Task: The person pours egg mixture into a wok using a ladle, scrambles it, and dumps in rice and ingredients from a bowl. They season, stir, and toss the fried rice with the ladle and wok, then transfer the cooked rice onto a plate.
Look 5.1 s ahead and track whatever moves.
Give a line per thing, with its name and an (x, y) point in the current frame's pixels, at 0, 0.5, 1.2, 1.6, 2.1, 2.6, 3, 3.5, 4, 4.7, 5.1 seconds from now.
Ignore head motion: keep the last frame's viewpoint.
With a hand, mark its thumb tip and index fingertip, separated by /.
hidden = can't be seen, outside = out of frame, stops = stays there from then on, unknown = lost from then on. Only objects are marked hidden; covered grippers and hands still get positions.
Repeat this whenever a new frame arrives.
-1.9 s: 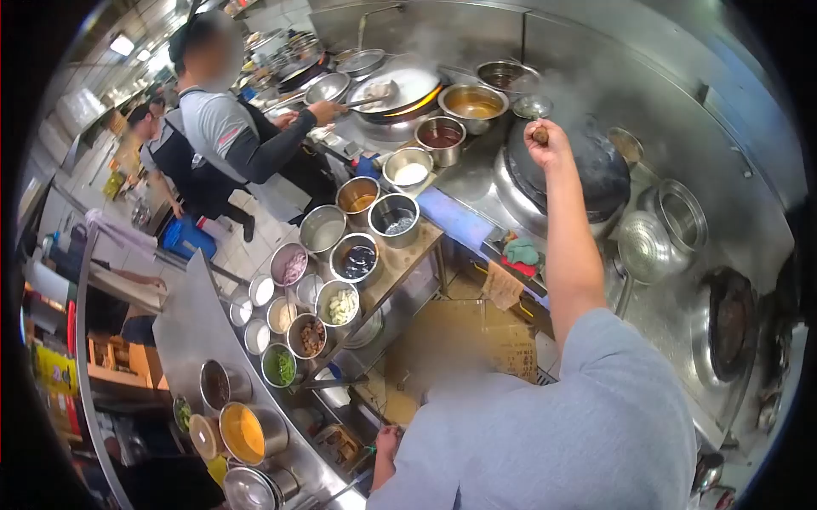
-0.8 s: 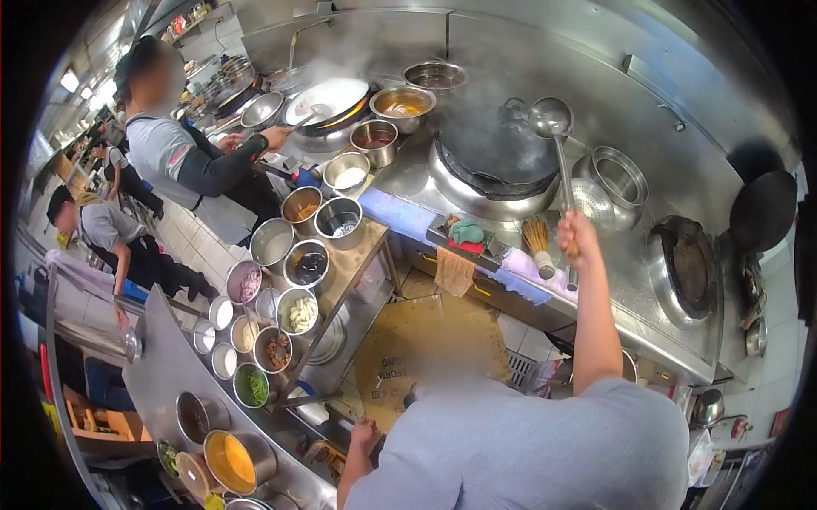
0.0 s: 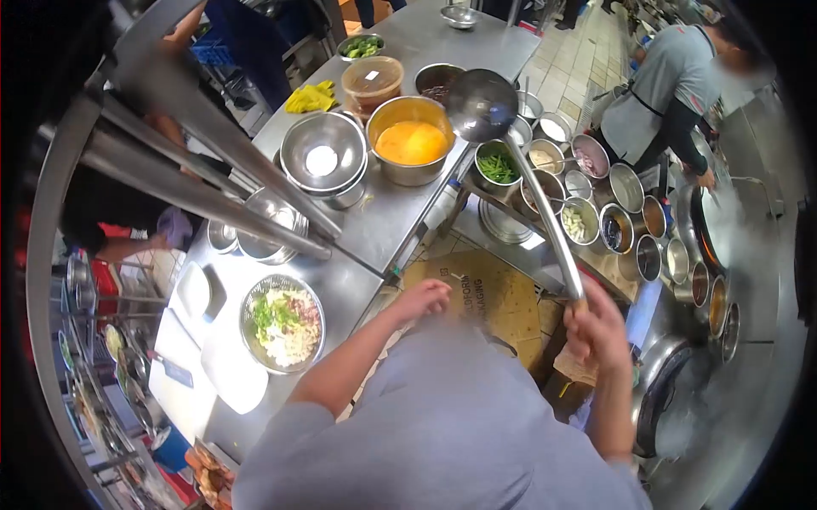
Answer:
long steel ladle with wooden handle: (529, 178) (467, 165) (465, 182) (469, 183) (480, 174) (473, 178) (480, 214) (596, 372) (677, 445) (657, 434) (663, 423)
steel rice and ingredients bowl: (282, 324) (279, 323) (378, 278) (384, 261) (389, 254) (399, 240) (408, 235) (536, 290) (695, 353) (610, 318) (382, 311)
left hand: (445, 290)/(449, 291) (314, 343)/(320, 335) (366, 327)/(368, 312) (371, 307)/(373, 294) (376, 297)/(379, 285) (383, 283)/(384, 271) (385, 271)/(384, 260) (495, 295)/(498, 286) (671, 335)/(672, 329) (566, 327)/(570, 315) (384, 337)/(381, 326)
right hand: (577, 312)/(571, 280) (505, 196)/(504, 198) (529, 223)/(519, 224) (532, 228)/(527, 229) (551, 227)/(542, 229) (538, 229)/(528, 227) (561, 294)/(536, 283) (627, 445)/(623, 442) (672, 495)/(669, 492) (637, 462)/(645, 461) (666, 425)/(678, 420)

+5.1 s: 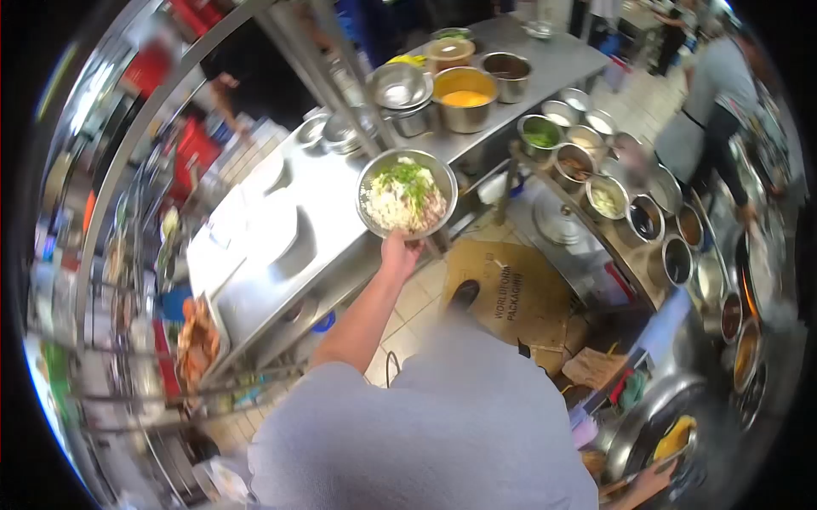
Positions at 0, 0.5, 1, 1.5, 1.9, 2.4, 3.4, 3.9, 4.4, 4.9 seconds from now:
long steel ladle with wooden handle: (657, 465) (643, 469) (643, 469) (650, 464) (657, 456) (666, 450) (670, 446) (666, 455) (670, 446) (665, 446)
steel rice and ingredients bowl: (406, 194) (333, 197) hidden hidden hidden hidden hidden hidden hidden hidden
left hand: (402, 228)/(404, 222) (365, 209)/(378, 210) (523, 309)/(523, 302) (559, 287)/(558, 285) (549, 252)/(545, 251) (560, 267)/(560, 269) (560, 295)/(558, 295) (583, 277)/(581, 277) (586, 287)/(585, 286) (587, 283)/(586, 282)
right hand: (662, 456)/(677, 456) (629, 382)/(637, 360) (624, 465)/(631, 458) (619, 470)/(623, 478) (645, 449)/(643, 450) (644, 446)/(646, 454) (647, 441)/(656, 454) (644, 445)/(648, 454) (645, 438)/(647, 447) (634, 446)/(634, 451)

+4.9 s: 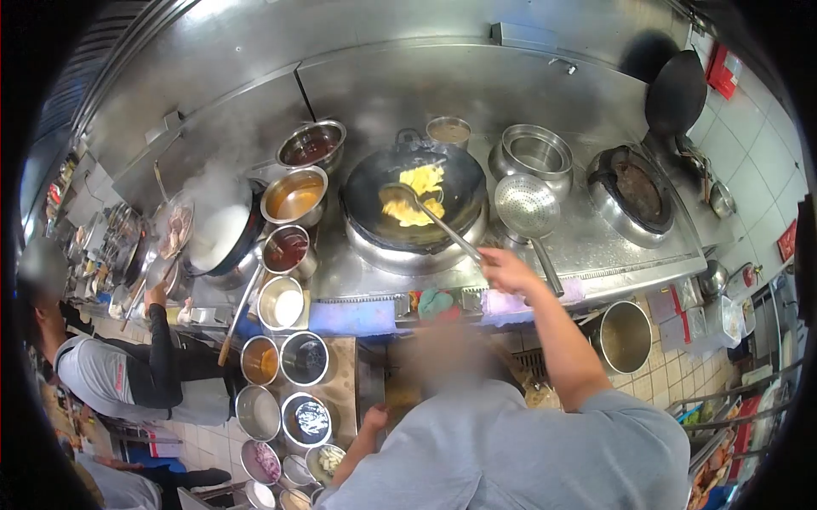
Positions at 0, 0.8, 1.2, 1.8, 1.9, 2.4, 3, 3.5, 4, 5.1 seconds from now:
long steel ladle with wooden handle: (439, 223) (446, 208) (453, 198) (440, 217) (448, 218) (440, 222) (456, 219) (456, 213) (445, 205) (433, 208)
black wok with loop handles: (414, 191) (414, 191) (414, 191) (414, 191) (414, 191) (414, 194) (415, 210) (413, 203) (414, 202) (414, 192)
left hand: (389, 408)/(386, 407) (402, 399)/(401, 399) (396, 407)/(395, 407) (388, 397)/(389, 394) (387, 380)/(389, 381) (436, 239)/(430, 238) (459, 231)/(449, 238) (458, 256)/(449, 261) (459, 272)/(451, 274) (431, 251)/(425, 238)
right hand: (485, 272)/(479, 259) (477, 250)/(473, 229) (480, 244)/(478, 224) (475, 258)/(470, 239) (511, 261)/(499, 244) (491, 271)/(484, 250) (538, 239)/(518, 224) (542, 247)/(524, 225) (504, 243)/(492, 224) (487, 254)/(480, 234)

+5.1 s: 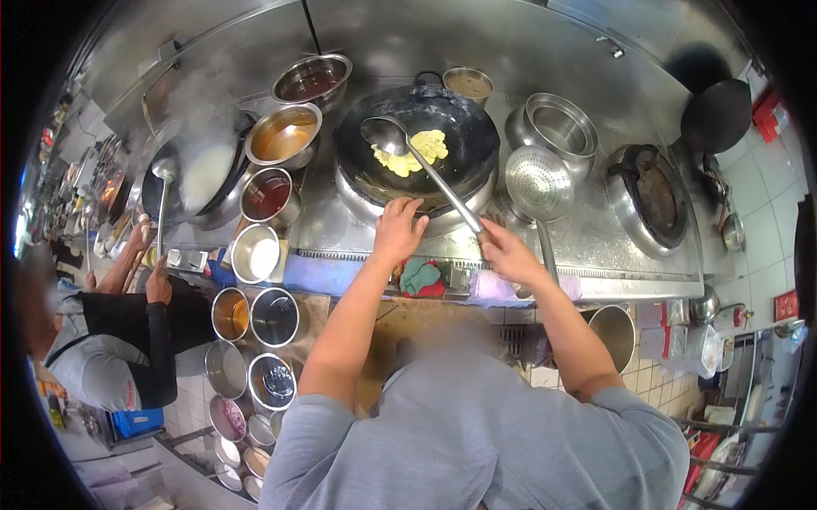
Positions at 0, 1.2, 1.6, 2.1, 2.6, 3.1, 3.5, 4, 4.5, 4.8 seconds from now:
long steel ladle with wooden handle: (434, 177) (488, 222) (453, 194) (478, 237) (442, 172) (487, 166) (446, 160) (467, 144) (491, 255) (491, 255)
black wok with loop handles: (416, 147) (416, 150) (417, 157) (414, 160) (422, 186) (418, 144) (418, 153) stops
left hand: (425, 221)/(420, 204) (448, 215)/(441, 215) (459, 231)/(450, 233) (456, 231)/(445, 236) (460, 272)/(451, 275) (447, 221)/(443, 212) (468, 340)/(468, 321) (481, 328)/(472, 318) (392, 476)/(392, 468) outside
right hand: (487, 240)/(484, 214) (582, 303)/(570, 262) (519, 229)/(506, 207) (603, 288)/(583, 259) (526, 239)/(517, 213) (544, 219)/(537, 199) (504, 223)/(496, 200) (525, 201)/(514, 179) (457, 163)/(440, 148) (372, 162)/(351, 156)

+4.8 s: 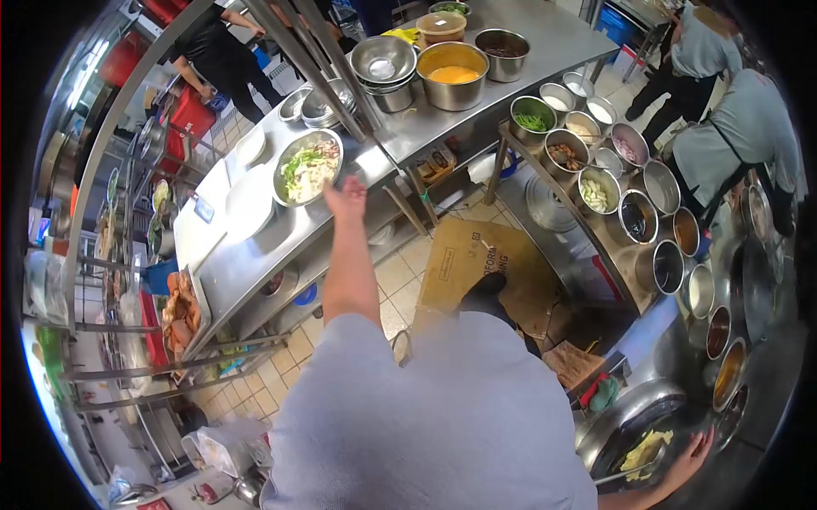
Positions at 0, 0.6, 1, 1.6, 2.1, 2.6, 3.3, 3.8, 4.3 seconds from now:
long steel ladle with wooden handle: (625, 473) (643, 468) outside outside outside outside outside (656, 497) (682, 479)
steel rice and ingredients bowl: (308, 168) (485, 223) (701, 385) (674, 473) (719, 417) (449, 140) hidden hidden hidden
left hand: (331, 180)/(340, 177) (458, 253)/(460, 248) (698, 340)/(700, 334) (681, 449)/(692, 460) (710, 390)/(723, 376) (437, 186)/(440, 168) (517, 207)/(516, 207) (630, 449)/(631, 447) (631, 448)/(630, 445)
right hand: (702, 437)/(712, 426) (600, 475)/(616, 477) (597, 494)/(598, 489) (555, 495)/(552, 503) outside outside (579, 501)/(593, 506) (577, 496)/(589, 501) (595, 482)/(604, 489)

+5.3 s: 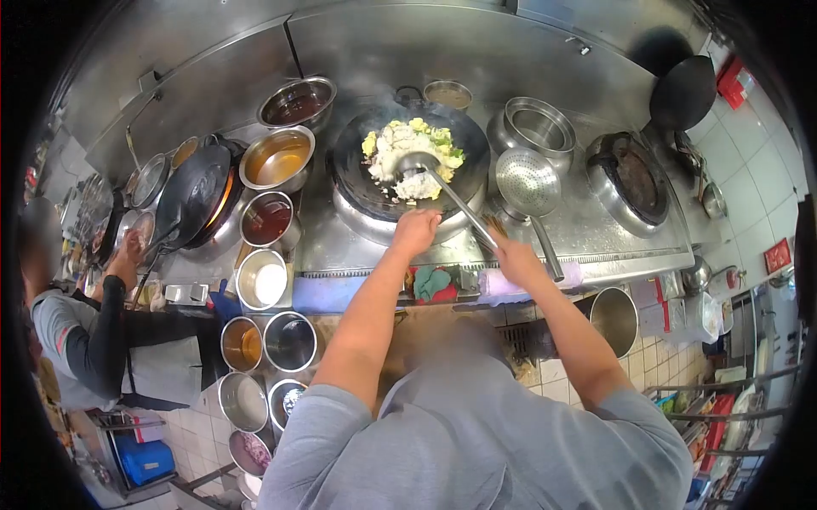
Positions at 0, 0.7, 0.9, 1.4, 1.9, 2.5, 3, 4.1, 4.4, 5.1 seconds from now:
long steel ladle with wooden handle: (456, 199) (488, 218) (506, 237) (468, 207) (460, 196) (463, 126) (448, 196) (452, 167) (474, 202) (451, 172)
black wok with loop handles: (410, 162) (411, 160) (414, 198) (410, 182) (413, 174) (407, 157) stops
left hand: (439, 218)/(438, 215) (444, 220)/(440, 219) (466, 235)/(454, 239) (460, 247)/(451, 250) (460, 258)/(450, 263) (434, 219)/(428, 221) (434, 220)/(429, 220) (434, 219)/(426, 218) (433, 218)/(425, 217) (488, 316)/(485, 306)
right hand: (497, 251)/(492, 230) (576, 295)/(562, 254) (615, 299)/(592, 266) (536, 269)/(524, 240) (518, 245)/(506, 224) (507, 230)/(509, 188) (501, 255)/(496, 230) (497, 219)/(492, 197) (524, 256)/(518, 230) (501, 233)/(495, 213)

